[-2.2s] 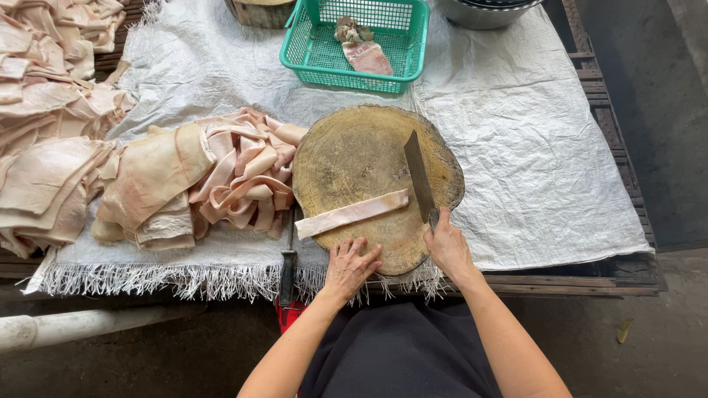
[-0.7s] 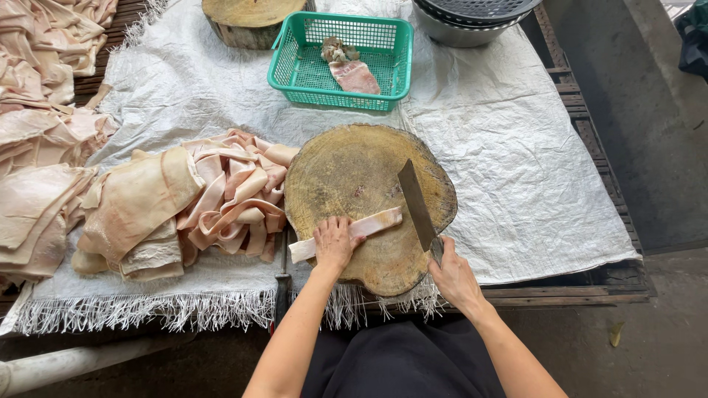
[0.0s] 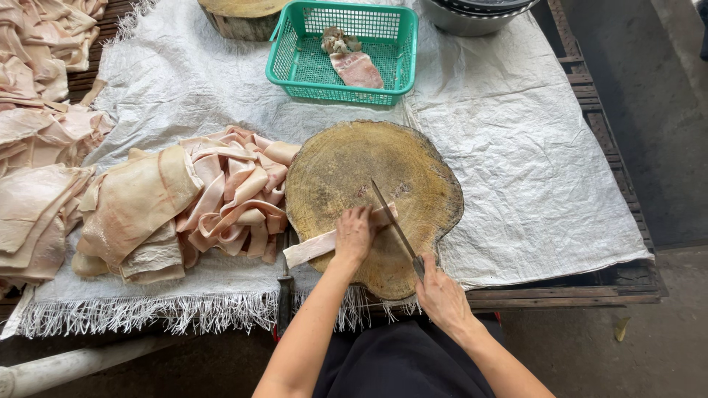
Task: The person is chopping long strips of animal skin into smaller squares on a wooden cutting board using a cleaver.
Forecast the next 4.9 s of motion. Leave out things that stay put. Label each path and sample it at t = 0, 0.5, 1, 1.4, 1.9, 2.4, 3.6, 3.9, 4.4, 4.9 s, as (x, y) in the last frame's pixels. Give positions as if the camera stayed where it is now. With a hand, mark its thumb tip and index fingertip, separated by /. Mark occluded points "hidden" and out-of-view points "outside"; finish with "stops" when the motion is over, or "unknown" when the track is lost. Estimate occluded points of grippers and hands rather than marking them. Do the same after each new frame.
cleaver with dark handle: (397, 227) (402, 242) (395, 239) (379, 199) (389, 236) (384, 242) (399, 222) (392, 243) (380, 220) (386, 217)
wide strip of pale skin: (341, 237) (341, 237) (338, 242) (336, 241) (334, 242) (328, 247) (345, 233) (336, 240) (336, 242) (339, 237)
left hand: (371, 224)/(370, 203) (379, 223)/(377, 213) (371, 218)/(374, 215) (373, 224)/(377, 215) (371, 234)/(365, 219) (363, 226)/(365, 222) (374, 227)/(365, 211) (362, 221)/(366, 212) (363, 223)/(368, 213) (361, 237)/(357, 214)
right hand: (420, 277)/(423, 254) (423, 295)/(432, 272) (418, 295)/(426, 267) (402, 245)/(410, 223) (412, 288)/(417, 266) (410, 297)/(415, 269) (423, 275)/(429, 252) (424, 296)/(427, 272) (408, 273)/(412, 248) (411, 267)/(414, 248)

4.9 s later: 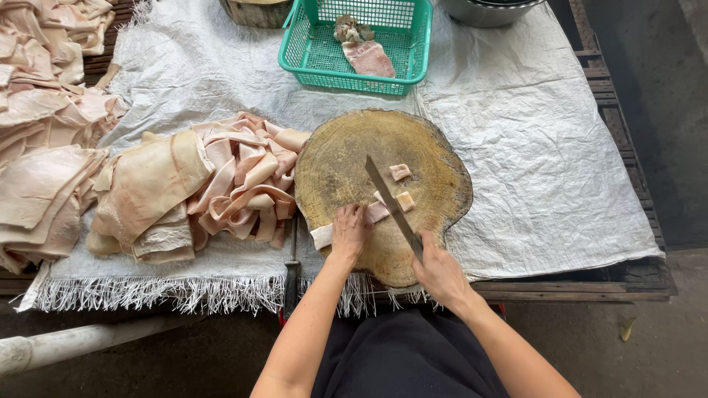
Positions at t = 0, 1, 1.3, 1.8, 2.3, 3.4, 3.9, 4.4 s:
cleaver with dark handle: (394, 206) (362, 199) (376, 205) (408, 211) (394, 221) (386, 227) (372, 207) (357, 205)
wide strip of pale skin: (346, 226) (342, 235) (349, 230) (368, 212) (357, 217) (360, 214) (360, 218) (354, 222)
left hand: (369, 226)/(365, 204) (362, 218)/(365, 206) (349, 244)/(343, 220) (373, 220)/(370, 197) (371, 210)/(375, 198) (360, 210)/(361, 198) (356, 213)/(360, 203) (353, 235)/(348, 209)
right hand: (418, 255)/(421, 237) (391, 248)/(391, 222) (402, 253)/(409, 230) (425, 255)/(439, 250) (414, 268)/(430, 258) (410, 275)/(423, 262) (395, 250)/(408, 239) (392, 250)/(397, 235)

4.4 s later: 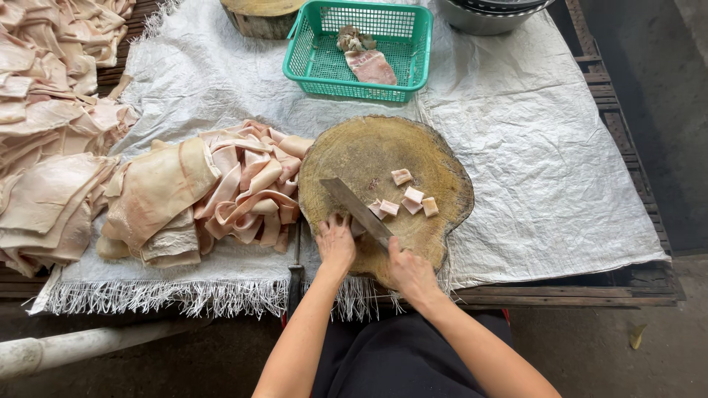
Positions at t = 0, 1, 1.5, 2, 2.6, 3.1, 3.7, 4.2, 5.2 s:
cleaver with dark handle: (357, 210) (396, 229) (384, 206) (385, 181) (390, 233) (378, 213) (390, 187) (369, 228) (408, 207)
wide strip of pale skin: (355, 228) (369, 211) (374, 212) (373, 218) (365, 211) (368, 212) (371, 212) hidden hidden
left hand: (354, 240)/(349, 215) (369, 211)/(373, 205) (368, 213)/(374, 202) (369, 235)/(356, 197) (362, 206)/(365, 210) (365, 218)/(367, 203) (371, 217)/(367, 200) (253, 189)/(238, 183) (245, 176)/(245, 158)
right hand: (392, 255)/(398, 240) (418, 277)/(433, 262) (405, 253)/(418, 239) (407, 217)/(415, 208) (414, 281)/(425, 266) (400, 259)/(413, 246) (408, 235)/(414, 231) (397, 269)/(406, 259) (425, 253)/(439, 239)

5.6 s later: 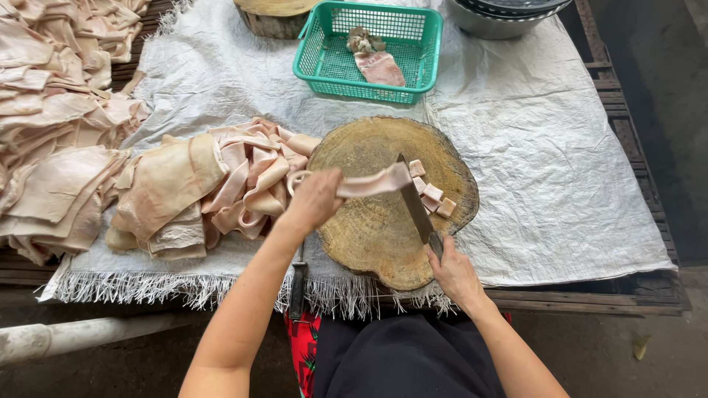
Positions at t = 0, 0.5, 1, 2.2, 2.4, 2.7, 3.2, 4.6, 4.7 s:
cleaver with dark handle: (417, 207) (416, 205) (412, 204) (397, 216) (387, 198) (385, 181) (396, 216) (400, 200) (400, 204)
long tapered strip of skin: (345, 186) (332, 222) (338, 233) stops
left hand: (344, 192)/(335, 184) (370, 217)/(383, 206) (379, 212)/(379, 198) (377, 210)/(381, 204) (378, 211)/(383, 203) (382, 220)/(383, 202) (374, 207)/(377, 198) (363, 214)/(365, 199) (365, 211)/(370, 197)
right hand: (431, 252)/(446, 237) (429, 252)/(446, 235) (427, 258)/(438, 249) (417, 266)/(432, 250) (407, 247)/(421, 232) (403, 226)/(418, 212) (417, 267)/(429, 253) (418, 242)/(428, 232) (417, 251)/(429, 240)

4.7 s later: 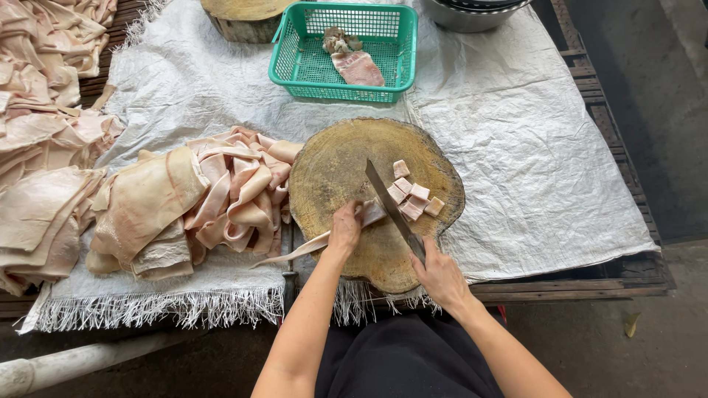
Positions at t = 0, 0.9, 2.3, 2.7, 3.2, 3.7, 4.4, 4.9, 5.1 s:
cleaver with dark handle: (392, 208) (369, 199) (382, 215) (368, 188) (404, 212) (396, 231) (366, 190) (403, 211) (392, 226)
left hand: (356, 215)/(360, 200) (361, 210)/(367, 205) (361, 206)/(367, 204) (367, 215)/(374, 203) (362, 216)/(367, 205) (367, 205)/(371, 202) (366, 209)/(372, 199) (360, 215)/(366, 205) (365, 211)/(370, 204)
right hand: (411, 255)/(422, 242) (390, 247)/(402, 231) (406, 261)/(417, 244) (389, 234)/(400, 217) (426, 261)/(435, 245) (423, 286)/(433, 265) (390, 234)/(399, 218) (424, 259)/(433, 243) (420, 275)/(431, 255)

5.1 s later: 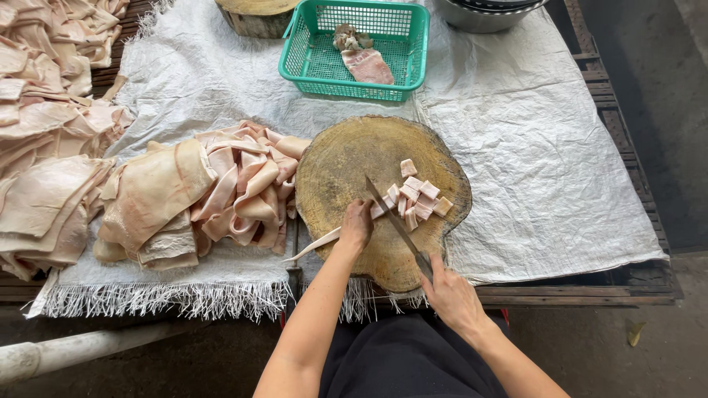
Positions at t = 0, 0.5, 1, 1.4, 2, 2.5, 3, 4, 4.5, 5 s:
cleaver with dark handle: (395, 224) (391, 220) (376, 189) (407, 214) (389, 229) (372, 194) (400, 215) (392, 231) (378, 190) (405, 211)
long tapered strip of skin: (336, 233) (334, 236) (332, 235) (336, 233) (331, 238) (329, 239) (333, 233) (337, 236) (350, 228) (361, 225)
left hand: (367, 210)/(373, 202) (370, 204)/(371, 205) (359, 220)/(364, 204) (365, 213)/(367, 205) (368, 209)/(371, 206) (361, 214)/(370, 204) (358, 213)/(358, 209) (363, 209)/(366, 206) (354, 211)/(361, 204) (361, 228)/(356, 223)
right hand: (422, 274)/(433, 254) (412, 268)/(423, 249) (395, 233)/(408, 216) (429, 263)/(439, 245) (411, 278)/(422, 258) (395, 242)/(406, 222) (423, 258)/(432, 240) (416, 281)/(427, 257) (403, 234)/(411, 224) (426, 260)/(437, 243)

